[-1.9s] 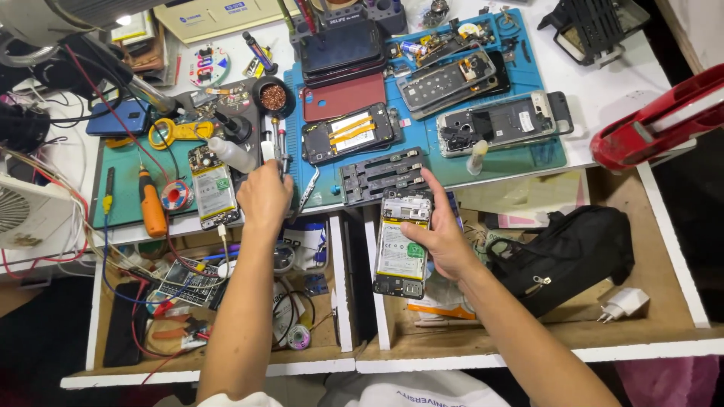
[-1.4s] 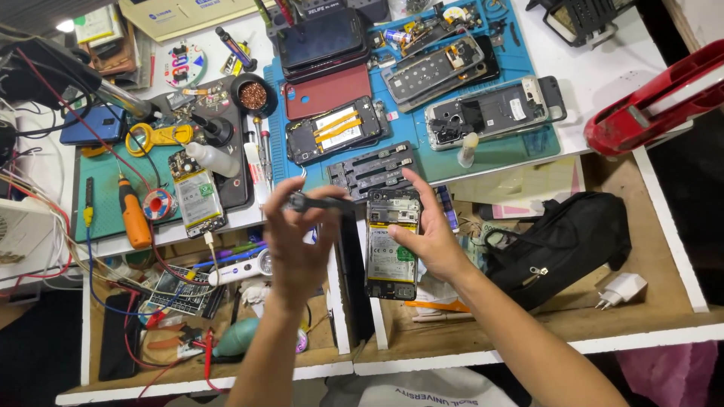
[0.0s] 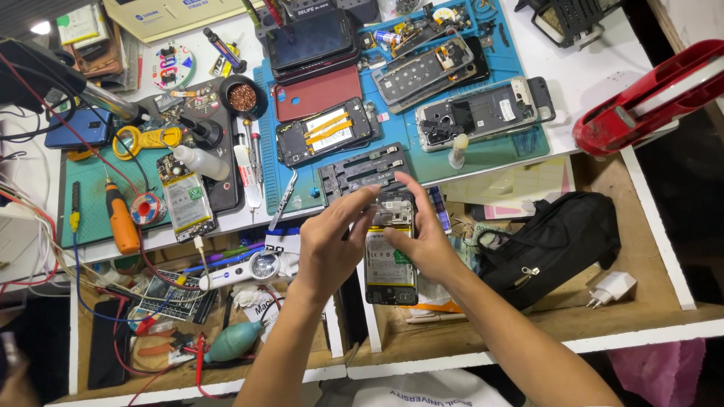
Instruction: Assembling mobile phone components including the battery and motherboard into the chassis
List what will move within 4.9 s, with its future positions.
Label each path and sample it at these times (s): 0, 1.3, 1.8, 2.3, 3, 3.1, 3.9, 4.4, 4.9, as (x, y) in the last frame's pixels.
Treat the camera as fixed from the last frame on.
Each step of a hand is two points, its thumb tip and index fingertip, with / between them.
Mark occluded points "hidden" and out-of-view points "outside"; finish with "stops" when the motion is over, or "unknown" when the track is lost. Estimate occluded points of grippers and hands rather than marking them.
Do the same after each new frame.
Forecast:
opened phone with exposed battery: (391, 249) (408, 206) (410, 216) (412, 225) (398, 249) (393, 248) (390, 249) stops
gray precision screwdriver: hidden hidden hidden hidden hidden hidden (262, 165) (268, 188) (268, 188)
right hand: (376, 229)/(395, 170) (424, 219)/(406, 165) (429, 211)/(395, 165) (428, 223)/(444, 166) (392, 229)/(408, 165) (387, 227)/(407, 164) (387, 231)/(407, 166) (382, 232)/(408, 165) (385, 234)/(397, 179)

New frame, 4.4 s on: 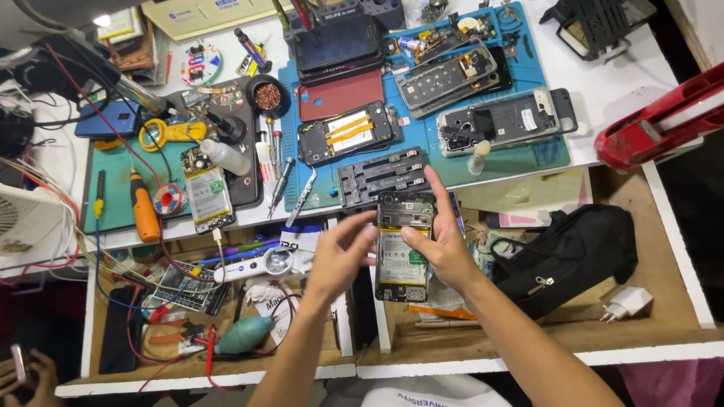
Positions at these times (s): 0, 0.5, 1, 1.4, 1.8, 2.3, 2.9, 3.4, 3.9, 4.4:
opened phone with exposed battery: (404, 246) (402, 244) (396, 246) (396, 250) (397, 250) (387, 260) (393, 256) (389, 257) (380, 260) (382, 260)
left hand: (371, 224)/(371, 206) (384, 219)/(383, 205) (385, 219)/(383, 208) (394, 222)/(393, 213) (393, 229)/(393, 222) (379, 232)/(381, 226) (388, 236)/(387, 230) (371, 245)/(359, 217) (361, 242)/(368, 230) (368, 240)/(371, 232)
right hand: (397, 231)/(425, 165) (399, 234)/(413, 180) (402, 227)/(403, 185) (407, 224)/(400, 187) (417, 212)/(392, 200) (416, 224)/(386, 190) (413, 217)/(389, 202) (390, 242)/(375, 223) (388, 261)/(370, 251) (388, 256)/(370, 247)

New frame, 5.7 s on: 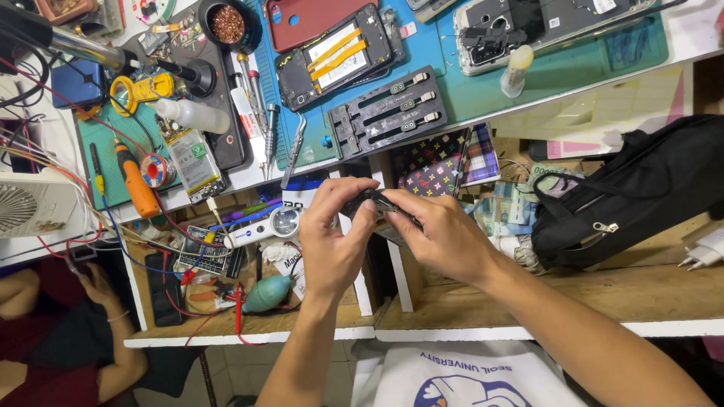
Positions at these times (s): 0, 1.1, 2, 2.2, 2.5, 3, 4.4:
opened phone with exposed battery: (380, 215) (378, 214) (397, 230) (405, 218) (407, 205) (393, 208) (393, 233)
left hand: (372, 198)/(376, 180) (373, 204)/(376, 190) (372, 193)/(344, 149) (361, 208)/(352, 180) (377, 213)/(372, 184) (376, 192)/(371, 174) (374, 199)/(371, 183)
right hand: (398, 217)/(373, 200) (394, 218)/(373, 202) (396, 199)/(376, 184) (408, 184)/(395, 163) (412, 175)/(401, 148) (405, 187)/(396, 154) (397, 188)/(391, 194)

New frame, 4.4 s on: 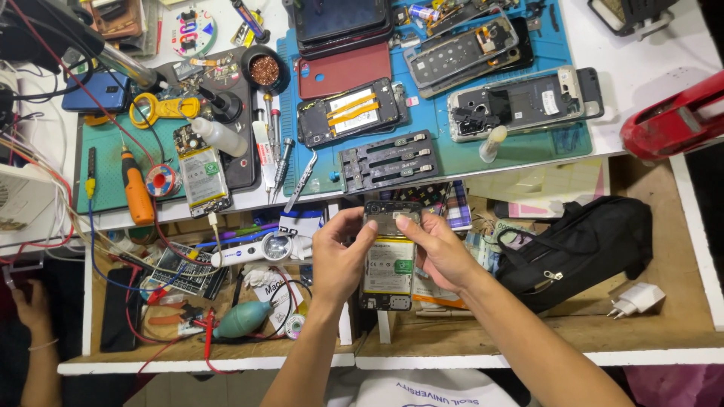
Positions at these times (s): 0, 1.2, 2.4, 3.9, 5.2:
opened phone with exposed battery: (389, 256) (399, 223) (395, 227) (394, 238) (400, 243)
gray precision screwdriver: (282, 168) (282, 168) (235, 172) (249, 199) (286, 151)
left hand: (377, 225)/(375, 212) (307, 206)/(297, 187) (235, 180)/(230, 172) (263, 201)/(250, 187) (311, 151)/(272, 134)
right hand: (396, 218)/(390, 223) (421, 208)/(420, 196) (422, 210)/(415, 195) (414, 216)/(409, 187) (422, 227)/(400, 207)

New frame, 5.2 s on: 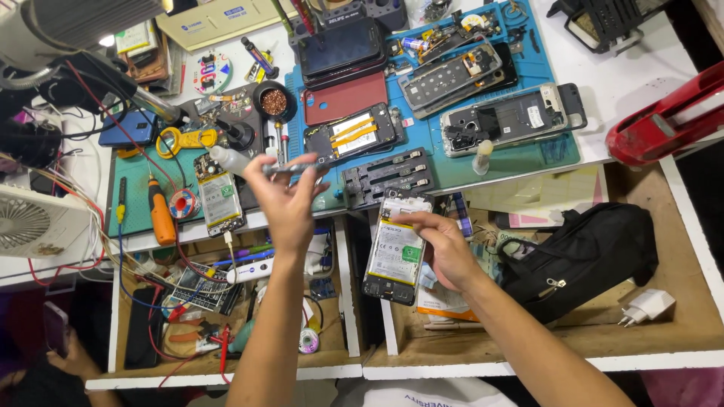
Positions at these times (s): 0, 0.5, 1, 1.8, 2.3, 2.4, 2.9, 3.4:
gray precision screwdriver: (290, 168) (396, 72) (439, 49) (437, 45) (336, 166) (329, 207) (336, 241) (341, 252)
left hand: (312, 168)/(276, 154) (405, 77)/(385, 59) (448, 60)/(436, 43) (444, 52)/(432, 37) (354, 166)/(318, 161) (341, 207)/(307, 203) (346, 243)/(316, 238) (352, 255)/(320, 254)
right hand: (417, 234)/(395, 215) (426, 234)/(404, 232) (423, 227)/(410, 232) (423, 226)/(412, 231) (415, 228)/(396, 233) (415, 225)/(399, 229) (404, 227)/(395, 227) (403, 221)/(401, 229)

